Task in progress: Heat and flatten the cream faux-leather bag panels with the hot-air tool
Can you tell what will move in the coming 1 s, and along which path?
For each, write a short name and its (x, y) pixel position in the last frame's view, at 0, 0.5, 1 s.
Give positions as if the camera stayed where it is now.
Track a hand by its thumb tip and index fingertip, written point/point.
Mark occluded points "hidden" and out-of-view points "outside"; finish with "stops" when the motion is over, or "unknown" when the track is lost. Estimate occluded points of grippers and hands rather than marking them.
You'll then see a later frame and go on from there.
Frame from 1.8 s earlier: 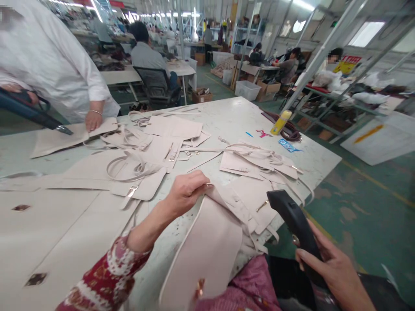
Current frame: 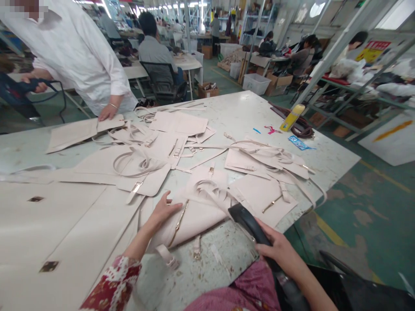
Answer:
black hot-air tool with hose: (250, 225) (232, 211) (236, 205)
cream faux-leather bag panel: (195, 216) (192, 223) (192, 226)
left hand: (181, 204)/(171, 193) (177, 233)/(178, 226) (170, 214)/(172, 209)
right hand: (260, 246)/(254, 218) (233, 219)/(229, 201) (239, 218)/(237, 197)

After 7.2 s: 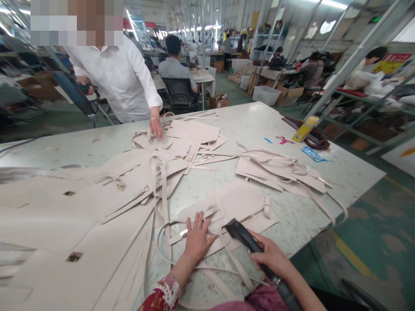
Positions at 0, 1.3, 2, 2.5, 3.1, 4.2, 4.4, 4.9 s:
black hot-air tool with hose: (245, 238) (263, 217) (283, 231) (252, 213) (242, 191) (272, 251) (278, 246) (273, 247)
cream faux-leather bag panel: (224, 216) (230, 236) (237, 241) (225, 243) (222, 237) (209, 242) (206, 246) (217, 244)
left hand: (214, 235)/(210, 220) (228, 213)/(225, 208) (231, 203)/(234, 196) (221, 222)/(226, 215) (218, 219)/(223, 211) (249, 263)/(252, 248) (251, 272)/(251, 255) (206, 223)/(202, 214)
right hand: (255, 258)/(247, 230) (269, 229)/(265, 210) (290, 251)/(285, 225) (254, 224)/(248, 205) (240, 195)/(239, 182) (280, 269)/(274, 243) (279, 258)/(280, 238) (273, 259)/(277, 240)

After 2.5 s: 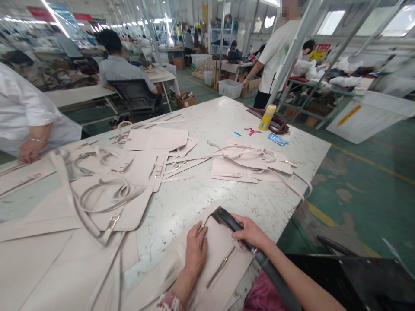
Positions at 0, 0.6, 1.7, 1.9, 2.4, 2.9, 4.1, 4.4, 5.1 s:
black hot-air tool with hose: (230, 223) (218, 200) (256, 259) (261, 249) (256, 251) (281, 248) (235, 204) (240, 203) (185, 223)
cream faux-leather bag panel: (211, 263) (207, 257) (193, 269) (190, 275) (202, 267) (180, 184) (191, 238) (193, 239) (192, 246)
left hand: (203, 240)/(207, 229) (199, 237)/(204, 226) (238, 276)/(238, 257) (241, 287)/(239, 266) (186, 248)/(180, 237) (162, 224)/(174, 218) (226, 261)/(232, 243) (228, 268)/(228, 243) (193, 266)/(195, 247)
right hand: (234, 235)/(226, 213) (216, 205)/(214, 190) (266, 278)/(257, 246) (263, 265)/(262, 238) (258, 267)/(260, 241) (281, 267)/(286, 238) (232, 209)/(232, 195) (240, 214)/(245, 195) (186, 233)/(184, 213)

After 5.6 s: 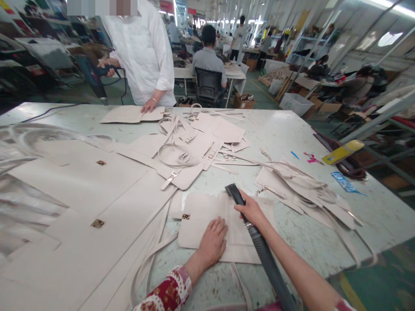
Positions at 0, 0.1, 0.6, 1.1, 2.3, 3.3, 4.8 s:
black hot-air tool with hose: (238, 200) (242, 211) (246, 225) (246, 270) (241, 280) (262, 283) hidden
cream faux-leather bag panel: (226, 226) (225, 227) (227, 224) (227, 224) (226, 221) (230, 218) (167, 148)
cream faux-leather bag panel: (302, 190) (302, 190) (302, 190) (302, 190) (302, 190) (302, 190) (305, 180)
left hand: (225, 243)/(229, 230) (224, 243)/(228, 229) (220, 250)/(229, 227) (214, 246)/(228, 223) (220, 253)/(230, 238) (236, 245)/(237, 248) (292, 185)/(301, 182)
right hand: (236, 207)/(238, 190) (242, 220)/(239, 201) (249, 237)/(245, 214) (255, 292)/(243, 252) outside/(244, 269) outside/(261, 274) unknown

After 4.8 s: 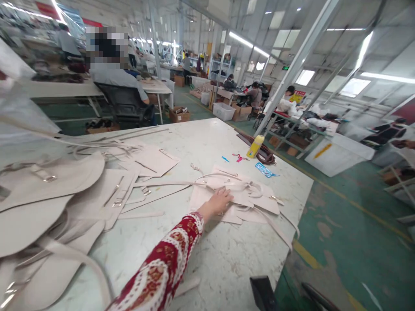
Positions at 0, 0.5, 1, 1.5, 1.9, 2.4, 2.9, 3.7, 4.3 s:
black hot-air tool with hose: hidden outside outside (234, 307) outside outside outside outside outside
cream faux-leather bag panel: (237, 192) (209, 210) (201, 238) (199, 231) (192, 278) (185, 287) (184, 302) (185, 306) outside
left hand: (224, 207)/(231, 199) (204, 268)/(205, 243) (191, 303)/(198, 286) (167, 253)/(163, 248) outside outside outside outside outside

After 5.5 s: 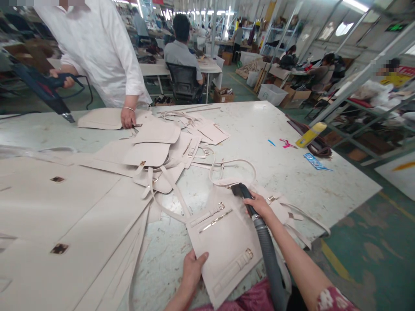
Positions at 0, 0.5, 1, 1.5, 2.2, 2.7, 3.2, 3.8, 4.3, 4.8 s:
black hot-air tool with hose: hidden (253, 200) (275, 262) (300, 265) (272, 279) (253, 266) (237, 219) (233, 204) (225, 201) (189, 223)
cream faux-leather bag panel: (224, 242) (226, 241) (226, 242) (217, 230) (207, 216) (204, 216) (204, 235) (204, 235) (205, 240) (207, 246)
left hand: (208, 254)/(207, 249) (206, 232)/(203, 228) (210, 240)/(205, 230) unknown

